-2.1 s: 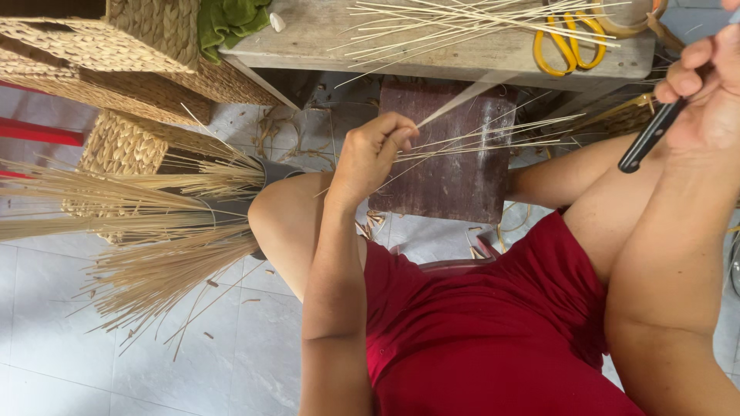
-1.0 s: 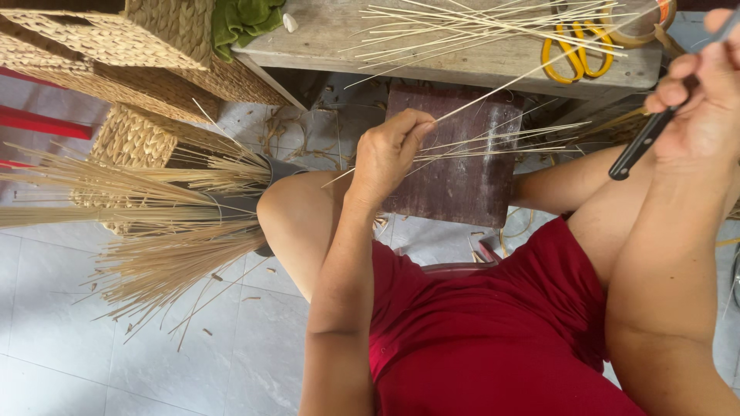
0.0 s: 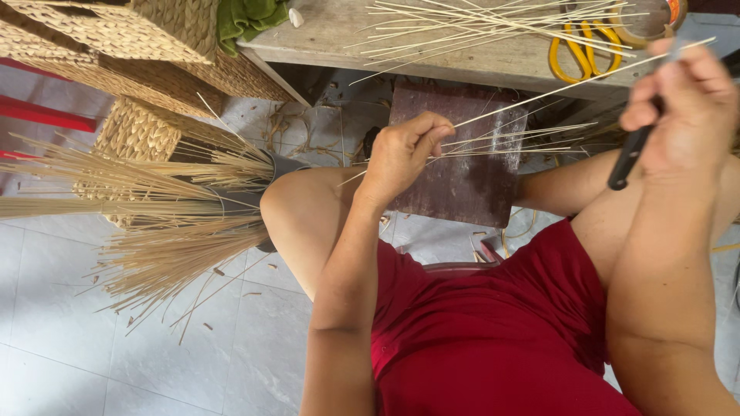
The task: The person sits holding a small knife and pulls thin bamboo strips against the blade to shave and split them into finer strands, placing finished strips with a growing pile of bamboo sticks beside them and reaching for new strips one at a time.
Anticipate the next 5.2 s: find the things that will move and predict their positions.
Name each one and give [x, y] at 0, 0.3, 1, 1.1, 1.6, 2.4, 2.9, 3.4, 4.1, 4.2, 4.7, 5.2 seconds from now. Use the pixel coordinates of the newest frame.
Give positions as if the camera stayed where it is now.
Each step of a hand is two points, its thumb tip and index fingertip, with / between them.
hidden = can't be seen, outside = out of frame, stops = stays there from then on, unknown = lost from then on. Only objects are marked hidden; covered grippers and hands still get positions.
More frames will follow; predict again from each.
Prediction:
small black-handled knife: [647, 118] [637, 125] [577, 134] [606, 124] [546, 163] [642, 117] [524, 166] [609, 125] [616, 129] [577, 150] [552, 148] [640, 123]
thin bamboo strip: [527, 102] [475, 87] [532, 100] [522, 102] [507, 97] [464, 99] [524, 108] [527, 101] [493, 94] [495, 94] [537, 104] [491, 93]
left hand: [446, 128]/[449, 127] [442, 120]/[445, 119] [455, 133]/[457, 132] [446, 129]/[447, 129] [455, 132]/[459, 129] [424, 118]/[425, 121] [471, 138]/[475, 136] [451, 131]/[453, 131] [454, 130]/[455, 127] [457, 131]/[459, 128] [464, 139]/[466, 137] [440, 123]/[443, 125]
right hand: [668, 67]/[662, 59] [639, 82]/[633, 56] [577, 97]/[567, 85] [616, 80]/[609, 72] [532, 132]/[518, 107] [666, 71]/[668, 55] [507, 143]/[490, 120] [619, 86]/[615, 75] [615, 91]/[607, 81] [566, 122]/[551, 101] [542, 120]/[530, 105] [650, 79]/[655, 55]

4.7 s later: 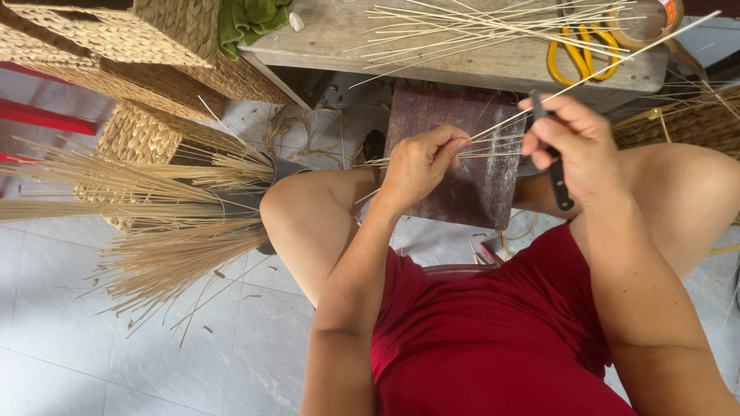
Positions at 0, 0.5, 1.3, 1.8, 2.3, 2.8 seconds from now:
small black-handled knife: [550, 150] [638, 125] [600, 131] [573, 151] [551, 147] [645, 139]
thin bamboo strip: [535, 106] [490, 96] [525, 103] [489, 103] [518, 114] [450, 93]
left hand: [463, 142]/[466, 140] [439, 126]/[442, 127] [449, 133]/[453, 132] [454, 132]/[457, 129] [452, 143]/[455, 142] [417, 127]/[422, 128]
right hand: [541, 122]/[529, 108] [647, 82]/[652, 58] [606, 91]/[600, 80] [565, 124]/[554, 97] [539, 119]/[527, 105] [659, 84]/[651, 86]

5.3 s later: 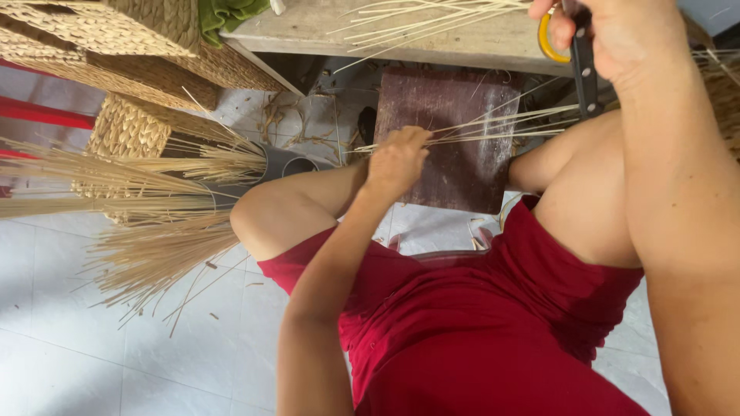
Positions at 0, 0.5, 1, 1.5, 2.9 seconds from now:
small black-handled knife: hidden [574, 31] [572, 37] [563, 47] [535, 105]
thin bamboo strip: hidden hidden [468, 134] [472, 110] [451, 104]
left hand: [431, 150]/[432, 125] [445, 135]/[441, 130] [444, 140]/[439, 137] [431, 141]/[432, 133] [414, 132]/[413, 128]

